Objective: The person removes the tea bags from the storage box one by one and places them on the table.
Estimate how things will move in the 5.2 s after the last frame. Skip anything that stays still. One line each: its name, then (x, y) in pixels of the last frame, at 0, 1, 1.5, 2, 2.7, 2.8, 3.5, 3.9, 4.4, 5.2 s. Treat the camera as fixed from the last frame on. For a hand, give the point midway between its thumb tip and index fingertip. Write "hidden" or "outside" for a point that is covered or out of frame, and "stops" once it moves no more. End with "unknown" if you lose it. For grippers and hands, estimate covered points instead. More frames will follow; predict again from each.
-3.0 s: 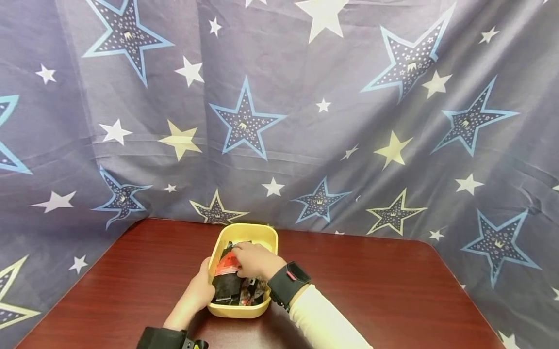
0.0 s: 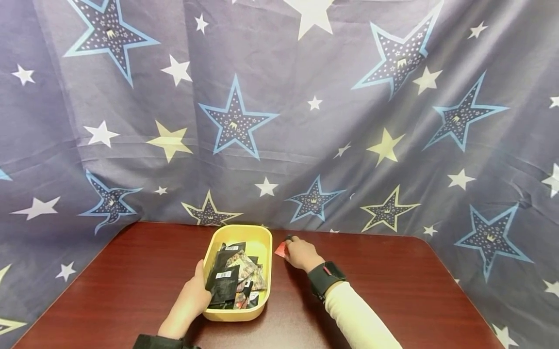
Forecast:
light green tea bag: (224, 286) (221, 288) (219, 289) (225, 283) (255, 258) (259, 251) (322, 240) (328, 247) stops
right hand: (277, 250) (216, 287) (217, 287) (227, 278) (249, 253) (255, 247) (311, 238) (321, 241) (321, 242) (301, 240)

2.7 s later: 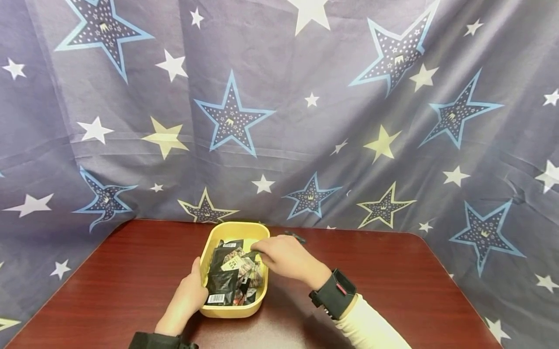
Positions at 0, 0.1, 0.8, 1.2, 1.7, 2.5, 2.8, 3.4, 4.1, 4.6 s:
light green tea bag: (252, 255) (256, 248) (319, 237) (325, 244) stops
right hand: (246, 250) (252, 244) (308, 235) (318, 238) (318, 239) (298, 237) (269, 241) (222, 282) (215, 286) (222, 279)

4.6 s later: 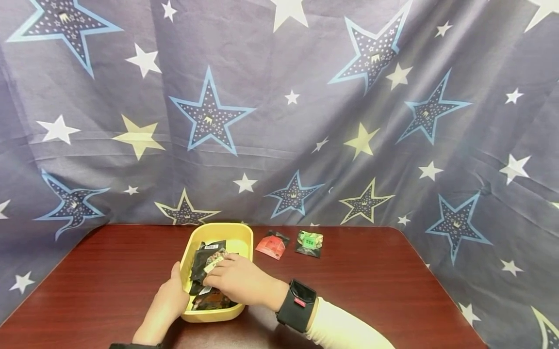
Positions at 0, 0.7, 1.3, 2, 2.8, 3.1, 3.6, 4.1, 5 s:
dark teal tea bag: (208, 290) (256, 274) (322, 248) (339, 245) stops
right hand: (204, 283) (254, 265) (313, 242) (334, 235) (333, 240) (332, 240) (300, 236) (241, 243) (209, 267)

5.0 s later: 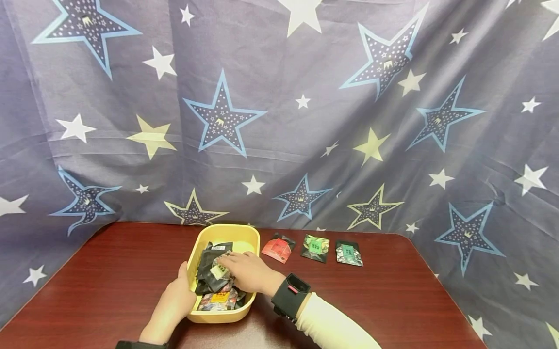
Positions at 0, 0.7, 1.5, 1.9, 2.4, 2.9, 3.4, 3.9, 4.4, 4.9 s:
pale yellow label tea bag: (220, 270) (227, 265) (281, 252) (325, 242) (363, 250) (368, 254) (368, 252) (379, 257) stops
right hand: (216, 268) (221, 265) (276, 249) (326, 241) (363, 251) (365, 260) (359, 257) (321, 246) (260, 242) (219, 268)

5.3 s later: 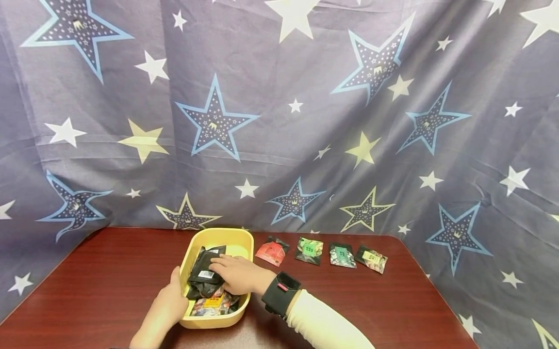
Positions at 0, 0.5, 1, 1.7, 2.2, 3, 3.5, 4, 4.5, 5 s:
pale yellow label tea bag: (208, 269) (210, 273) (210, 277) (207, 283) (219, 279) (275, 265) (273, 275) (271, 285) (271, 284) (276, 283)
right hand: (208, 274) (208, 278) (208, 279) (207, 280) (219, 274) (268, 265) (266, 263) (265, 275) (263, 273) (238, 258)

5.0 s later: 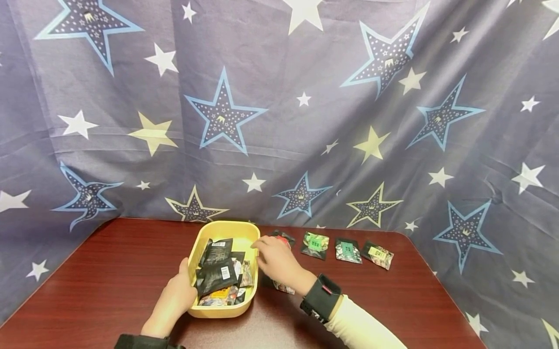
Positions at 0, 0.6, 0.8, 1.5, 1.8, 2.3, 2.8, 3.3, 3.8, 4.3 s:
beige-pink tea bag: (217, 277) (214, 279) (213, 278) (214, 280) (225, 276) (238, 263) (279, 266) (315, 267) (318, 274) (316, 274)
right hand: (244, 251) (215, 278) (215, 279) (215, 275) (221, 266) (238, 256) (276, 258) (307, 255) (312, 265) (312, 266)

